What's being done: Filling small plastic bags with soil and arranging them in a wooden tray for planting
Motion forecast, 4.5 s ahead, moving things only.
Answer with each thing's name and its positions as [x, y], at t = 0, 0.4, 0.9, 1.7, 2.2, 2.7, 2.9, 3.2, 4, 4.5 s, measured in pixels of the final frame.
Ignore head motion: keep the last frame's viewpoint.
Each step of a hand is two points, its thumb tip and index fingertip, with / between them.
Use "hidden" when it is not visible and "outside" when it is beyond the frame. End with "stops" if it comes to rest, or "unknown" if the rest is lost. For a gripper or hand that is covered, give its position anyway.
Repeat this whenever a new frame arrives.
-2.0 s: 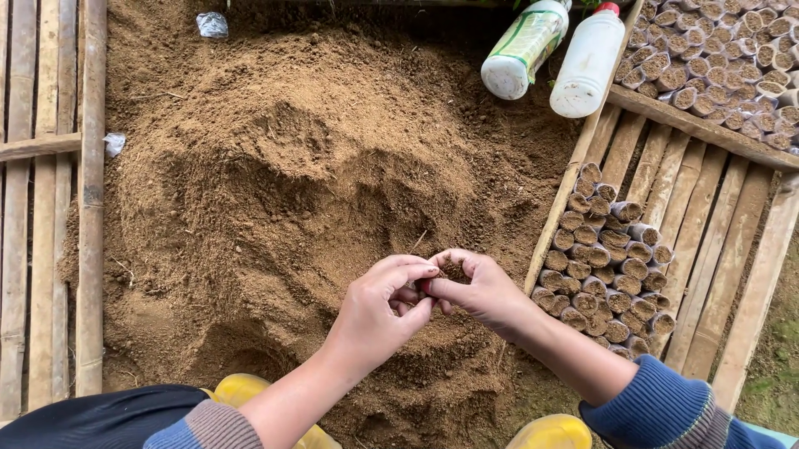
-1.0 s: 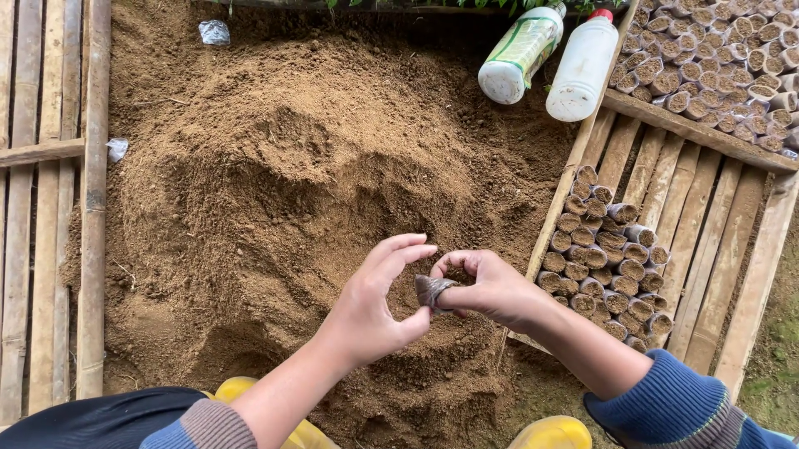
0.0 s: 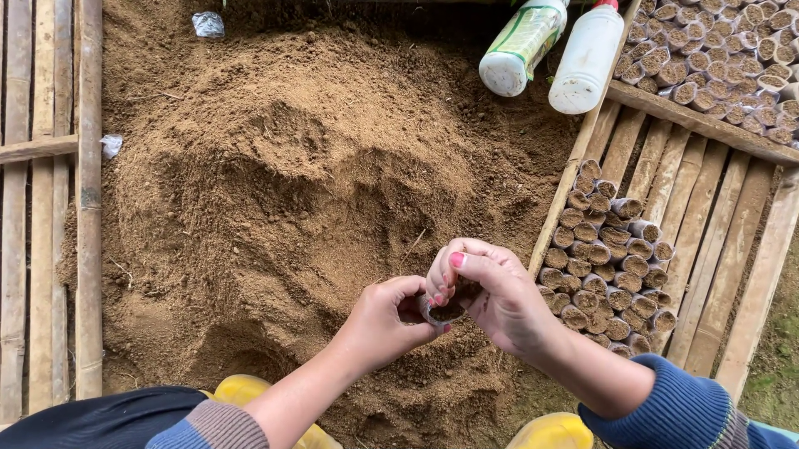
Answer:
small soil-filled plastic bag: [437, 309] [436, 311] [432, 305] [427, 301] [424, 302] [387, 275] [388, 275] [387, 287] [396, 310] [398, 309]
left hand: [448, 331]/[442, 307] [444, 330]/[443, 303] [437, 322]/[439, 296] [427, 312]/[432, 287] [428, 315]/[430, 291] [399, 294]/[392, 262] [400, 299]/[391, 261] [398, 314]/[394, 277] [406, 329]/[400, 305] [408, 326]/[394, 312]
right hand: [452, 259]/[454, 283] [454, 257]/[457, 291] [455, 277]/[447, 294] [462, 306]/[433, 303] [467, 296]/[436, 294] [408, 301]/[416, 282] [407, 319]/[406, 303] [417, 298]/[423, 300] [404, 240]/[406, 289] [404, 277]/[378, 305]

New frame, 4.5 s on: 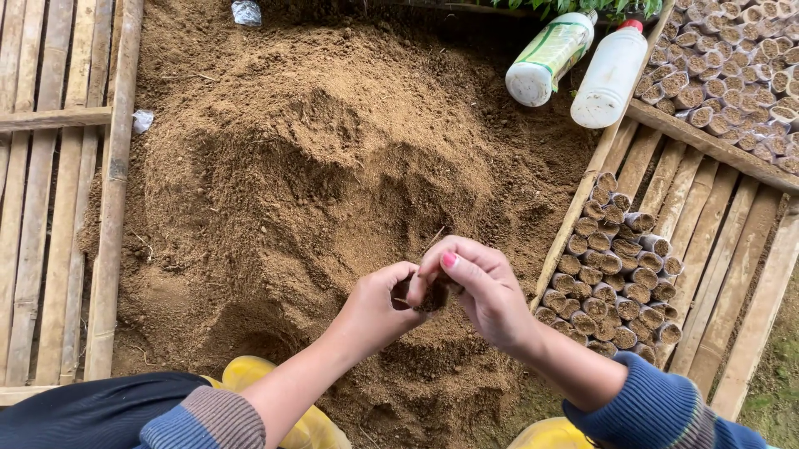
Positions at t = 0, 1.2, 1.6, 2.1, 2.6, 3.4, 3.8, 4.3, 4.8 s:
left hand: [432, 312]/[419, 298] [430, 318]/[435, 287] [421, 322]/[431, 296] [423, 321]/[430, 299] [422, 325]/[432, 293] [422, 324]/[434, 290] [421, 326]/[432, 293] [418, 323]/[428, 297] [417, 321]/[431, 292]
right hand: [444, 258]/[416, 283] [481, 326]/[424, 295] [474, 340]/[412, 310] [471, 333]/[414, 303] [475, 331]/[417, 299] [471, 325]/[417, 285] [472, 328]/[417, 290] [468, 332]/[412, 297] [463, 334]/[411, 301]

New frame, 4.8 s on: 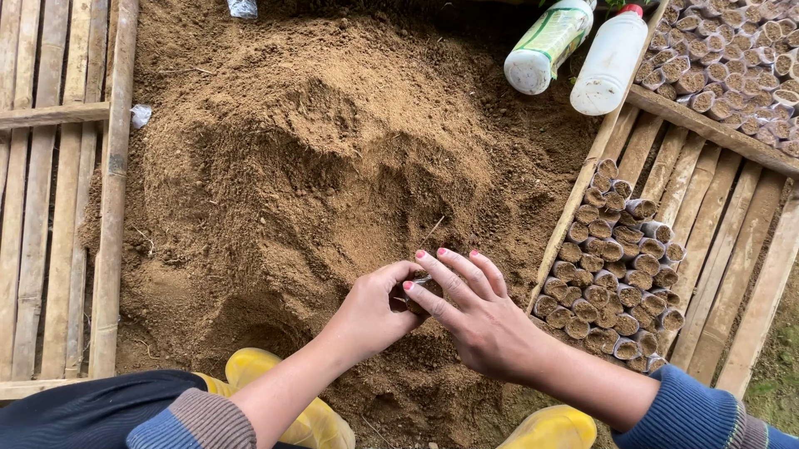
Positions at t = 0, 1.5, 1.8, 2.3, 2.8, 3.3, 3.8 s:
left hand: [417, 308]/[432, 279] [414, 310]/[430, 282] [415, 307]/[429, 280] [415, 309]/[424, 286] [414, 309]/[427, 282] [434, 324]/[438, 270] [459, 335]/[466, 297]
right hand: [464, 320]/[411, 288] [462, 331]/[399, 301] [457, 324]/[402, 295] [451, 317]/[410, 286] [452, 319]/[408, 286] [439, 324]/[411, 305] [515, 325]/[506, 322]

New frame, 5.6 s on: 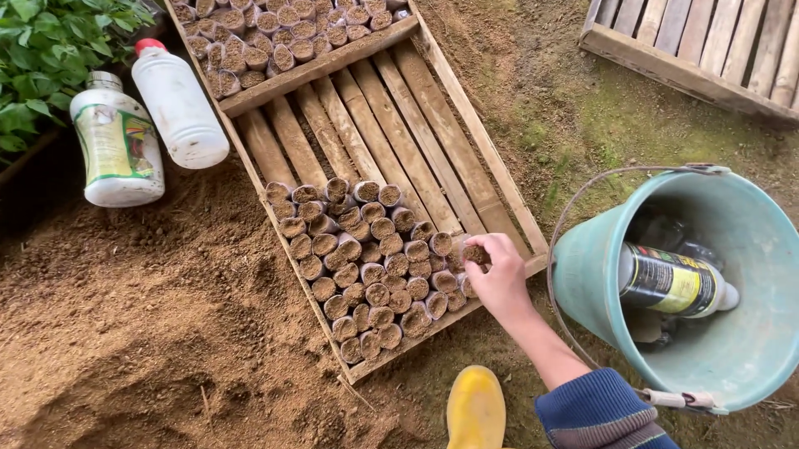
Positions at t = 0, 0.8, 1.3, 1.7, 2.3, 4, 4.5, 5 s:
small soil-filled plastic bag: [476, 257] [467, 289] [465, 290] [462, 288] [473, 286] stops
bunch of empty clear plastic bags: hidden hidden hidden hidden hidden hidden [641, 318] outside
right hand: [468, 266]/[466, 248] [462, 289]/[454, 261] [456, 291]/[455, 253] [458, 299]/[448, 263] [489, 358]/[471, 327] [585, 328]/[580, 327] [659, 343]/[640, 337] outside

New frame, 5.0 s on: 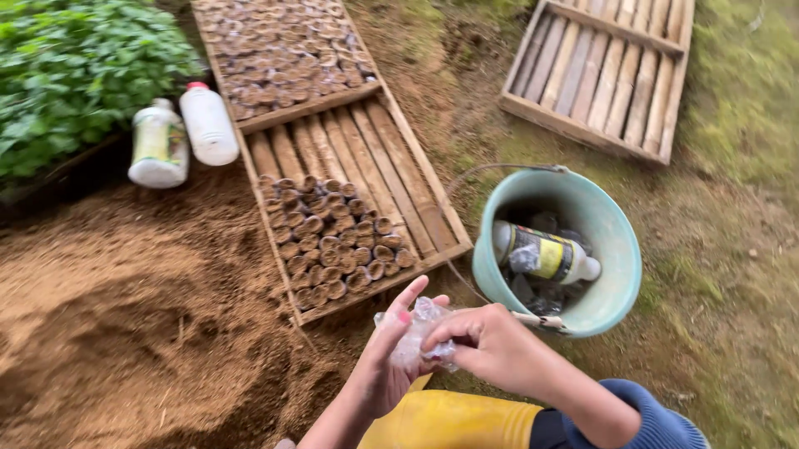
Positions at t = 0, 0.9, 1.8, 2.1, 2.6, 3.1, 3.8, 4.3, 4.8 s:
bunch of empty clear plastic bags: [419, 337] [278, 369] [360, 352] [373, 362] [394, 379] [390, 383] [400, 368] [369, 377] [330, 359]
teal plastic bucket: [557, 252] [557, 252] [557, 252] [557, 252] [561, 251] [551, 250] [611, 326] [608, 314] [608, 314]
left hand: [409, 314]/[425, 281] [267, 345]/[268, 332] [343, 332]/[349, 333] [362, 331]/[373, 341] [385, 336]/[395, 355] [393, 345]/[392, 364] [405, 334]/[413, 345] [377, 352]/[381, 343] [325, 340]/[322, 331]
right hand: [442, 356]/[423, 354] [273, 372]/[267, 357] [359, 323]/[357, 324] [343, 332]/[343, 324] [458, 288]/[491, 247] [481, 292]/[500, 256] [531, 327]/[562, 304] [479, 288]/[501, 273] [450, 252]/[461, 238]

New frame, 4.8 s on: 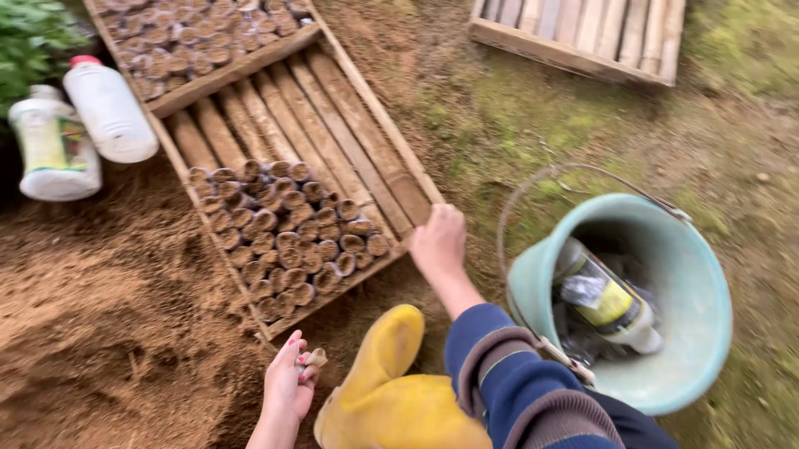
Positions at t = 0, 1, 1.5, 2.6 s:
bunch of empty clear plastic bags: [310, 362] [298, 362] [289, 371] [269, 375]
slatted wooden tray of soil bags: [262, 118] [256, 128] [270, 136] [228, 142]
small soil-filled plastic bag: hidden [334, 220] [334, 220] [302, 215]
left hand: [301, 344]/[297, 332] [287, 350]/[291, 338] [278, 359]/[286, 354] [254, 371]/[239, 356]
right hand: [424, 228]/[436, 210] [458, 248]/[462, 246] [456, 250]/[465, 253] [293, 223]/[309, 208]

